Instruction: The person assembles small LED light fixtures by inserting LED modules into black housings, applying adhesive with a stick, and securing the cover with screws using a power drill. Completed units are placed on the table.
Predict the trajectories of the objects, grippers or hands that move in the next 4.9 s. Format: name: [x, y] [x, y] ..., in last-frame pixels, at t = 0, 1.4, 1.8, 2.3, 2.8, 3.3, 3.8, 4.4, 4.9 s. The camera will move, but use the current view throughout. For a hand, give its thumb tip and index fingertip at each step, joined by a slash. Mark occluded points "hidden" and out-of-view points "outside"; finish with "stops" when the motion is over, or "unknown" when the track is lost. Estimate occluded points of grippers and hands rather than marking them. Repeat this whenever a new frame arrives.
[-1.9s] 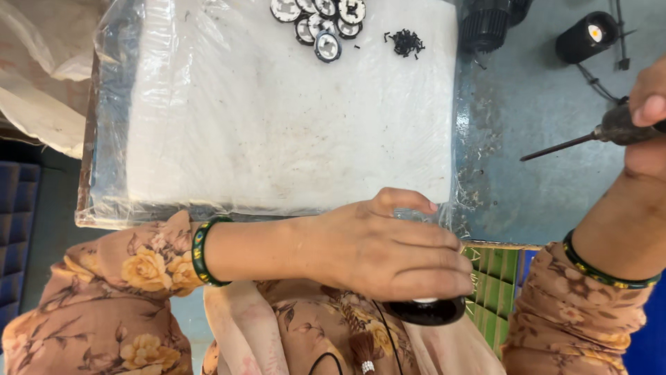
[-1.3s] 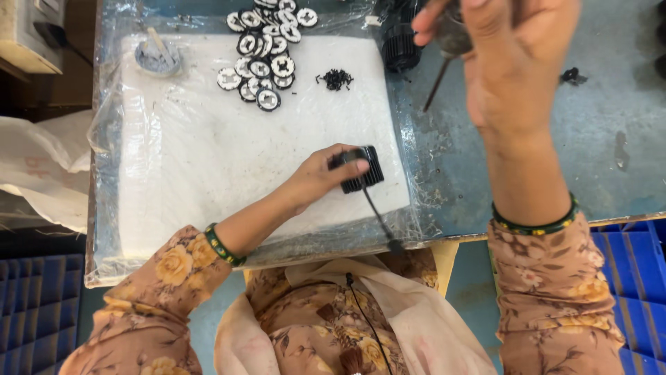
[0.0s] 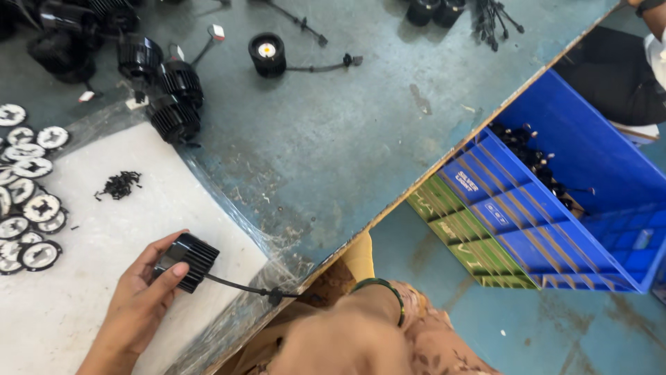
black LED housing with fitted cover: [187, 261] [276, 18] stops
black finned housing with loose LED wire: hidden outside outside [203, 19] [236, 85] [250, 58] stops
left hand: [187, 264]/[185, 237] [236, 234]/[238, 218] [242, 241]/[243, 224] [241, 243]/[242, 224] [226, 240]/[229, 222] [219, 246]/[220, 227] [186, 295]/[174, 272] outside/[140, 369] [176, 373]/[155, 359]

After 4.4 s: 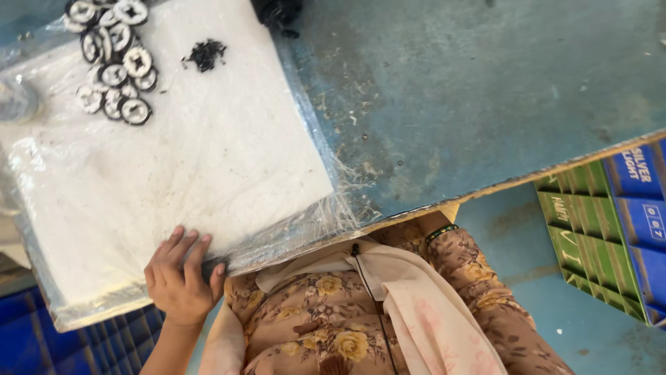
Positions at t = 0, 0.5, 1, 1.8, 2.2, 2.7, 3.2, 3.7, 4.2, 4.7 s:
black finned housing with loose LED wire: [277, 10] [277, 10] [277, 10] [277, 10] outside [294, 84] [278, 129] [283, 122] [273, 129] [268, 137]
left hand: [220, 257]/[205, 233] [233, 248]/[219, 230] [247, 247]/[236, 228] [248, 155]/[233, 126] outside [313, 112]/[278, 54] [286, 165]/[271, 97] [268, 129]/[270, 74] [253, 148]/[271, 83] [264, 145]/[264, 96]
right hand: [378, 178]/[378, 176] [380, 179]/[381, 176] [400, 187]/[402, 183] [402, 193]/[404, 185] [390, 178]/[393, 168] [444, 175]/[456, 168] [346, 161]/[333, 158] [314, 153]/[323, 145] [312, 156]/[310, 158] [301, 169]/[300, 168]

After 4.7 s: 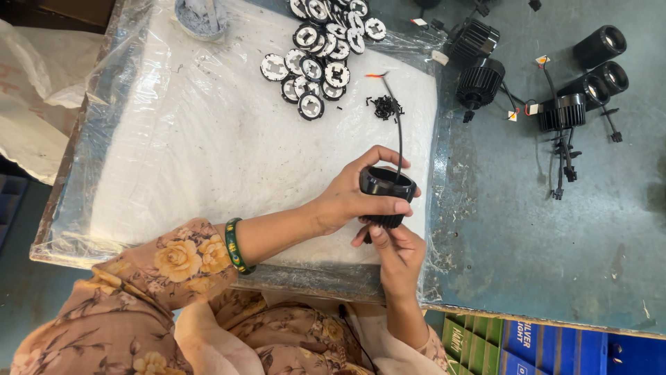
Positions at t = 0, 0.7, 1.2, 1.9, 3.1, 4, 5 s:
black finned housing with loose LED wire: [386, 196] [375, 197] [371, 187] [358, 170] [387, 245] [390, 242] [388, 254]
left hand: [401, 207]/[404, 167] [385, 202]/[391, 172] [377, 186]/[388, 158] [360, 165]/[368, 141] [377, 288]/[402, 223] [388, 283]/[389, 247] [389, 294]/[388, 259]
right hand: [376, 228]/[366, 224] [370, 238]/[357, 242] [364, 259]/[351, 266] [353, 283]/[344, 289] [376, 262]/[373, 255] [378, 261]/[374, 253] [374, 264]/[379, 254]

